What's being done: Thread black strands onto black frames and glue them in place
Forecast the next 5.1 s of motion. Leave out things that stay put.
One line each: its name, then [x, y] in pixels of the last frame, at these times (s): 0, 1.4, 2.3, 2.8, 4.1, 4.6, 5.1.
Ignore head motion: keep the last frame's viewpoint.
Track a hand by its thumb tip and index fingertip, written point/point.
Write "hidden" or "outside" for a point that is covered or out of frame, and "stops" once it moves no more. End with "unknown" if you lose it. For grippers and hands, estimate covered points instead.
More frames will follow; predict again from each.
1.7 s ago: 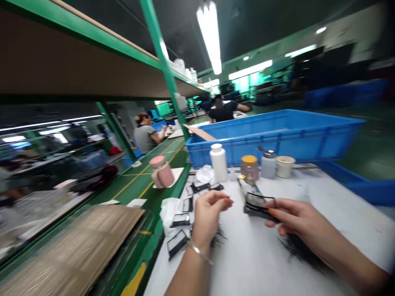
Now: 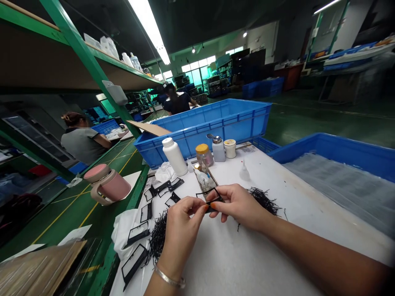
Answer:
black rectangular plastic frame: [210, 200] [209, 204] [210, 201] [210, 200] [198, 189] [203, 194] [201, 192]
left hand: [206, 204]/[207, 209] [206, 205]/[201, 208] [204, 203]/[202, 204] [201, 201]/[200, 199] [197, 199]/[194, 200] [208, 202]/[208, 200] [205, 201]/[205, 200]
right hand: [210, 205]/[208, 205] [214, 210]/[209, 206] [212, 205]/[210, 201] [211, 191]/[209, 201] [215, 181]/[210, 188] [214, 193]/[219, 204] [236, 164]/[236, 161]

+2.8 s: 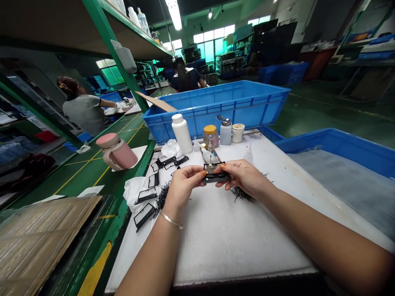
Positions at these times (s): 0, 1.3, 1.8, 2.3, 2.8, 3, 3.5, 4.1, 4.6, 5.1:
black rectangular plastic frame: [216, 173] [206, 162] [211, 166] [208, 165] [207, 164] [207, 165] [208, 167] stops
small white glue bottle with nozzle: [248, 155] [248, 155] [248, 155] [248, 155] [249, 155] [254, 142] [235, 173] stops
left hand: [209, 172]/[207, 171] [205, 169]/[203, 170] [215, 173]/[214, 172] [212, 172]/[211, 173] [210, 170]/[209, 172] [210, 170]/[210, 172] [213, 172]/[213, 174] stops
right hand: [219, 165]/[214, 174] [224, 156]/[217, 163] [222, 166]/[224, 176] [246, 143]/[246, 141] [244, 159]/[244, 158] [246, 145]/[245, 138] [226, 181]/[227, 170] stops

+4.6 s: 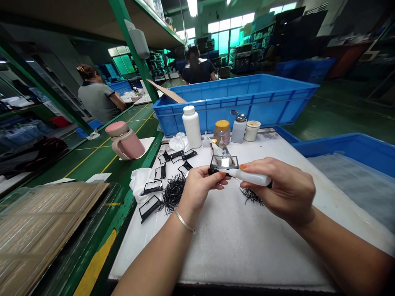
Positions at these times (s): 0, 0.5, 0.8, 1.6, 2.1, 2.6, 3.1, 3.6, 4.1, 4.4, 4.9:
black rectangular plastic frame: [225, 164] [224, 164] [221, 162] [219, 160] [219, 161] [220, 161] [219, 161] [220, 161] [219, 161] [217, 159] [209, 156]
small white glue bottle with nozzle: [251, 177] [253, 176] [260, 174] [259, 173] [258, 173] [258, 174] [258, 174] [258, 174] [258, 174] [263, 173] [272, 147]
left hand: [227, 172]/[228, 174] [227, 172]/[227, 174] [224, 169]/[224, 171] [222, 169]/[221, 170] [221, 169]/[221, 170] [222, 169]/[222, 169] [222, 169]/[221, 169] [223, 169]/[222, 170] [222, 169]/[221, 170] [220, 168]/[219, 168] [212, 163]/[212, 163]
right hand: [242, 183]/[243, 174] [243, 183]/[245, 172] [247, 181]/[253, 169] [246, 180]/[251, 170] [246, 179]/[250, 169] [246, 180]/[251, 170] [246, 179]/[250, 170] [247, 180]/[251, 170] [246, 181]/[250, 170] [250, 179]/[255, 169] [271, 144]/[266, 148]

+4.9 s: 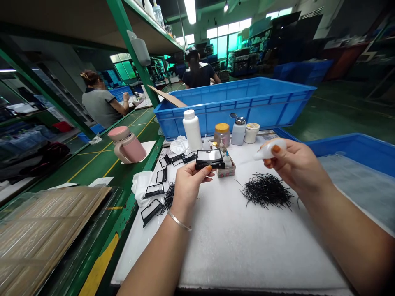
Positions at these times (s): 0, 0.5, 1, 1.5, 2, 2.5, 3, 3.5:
black rectangular plastic frame: [210, 159] [213, 160] [211, 159] [204, 157] [216, 163] [221, 166] stops
thin applicator stick: hidden hidden hidden [219, 157] [248, 149] [241, 159] [241, 161] [244, 160]
left hand: [213, 166]/[213, 166] [215, 167]/[214, 167] [214, 167]/[213, 167] [207, 163]/[207, 161] [219, 170]/[218, 171] [225, 174]/[223, 174] stops
right hand: [270, 147]/[266, 150] [267, 158]/[264, 153] [289, 135]/[309, 121] [222, 162]/[220, 160] [271, 144]/[265, 142] [253, 153]/[246, 154] [257, 153]/[252, 155] [263, 151]/[257, 153]

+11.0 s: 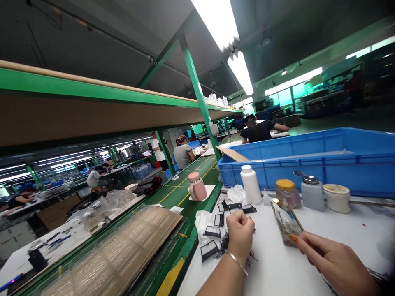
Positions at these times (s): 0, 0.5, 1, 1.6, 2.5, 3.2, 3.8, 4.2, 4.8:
black rectangular plastic frame: hidden hidden hidden hidden [248, 223] [251, 214] [292, 257] [294, 238] [298, 246]
left hand: [250, 220]/[243, 227] [250, 228]/[258, 215] [257, 235]/[266, 227] [235, 206]/[235, 203] [257, 233]/[246, 214] [259, 228]/[251, 203] [295, 278]/[306, 232] [281, 233]/[282, 225] [271, 225]/[271, 216]

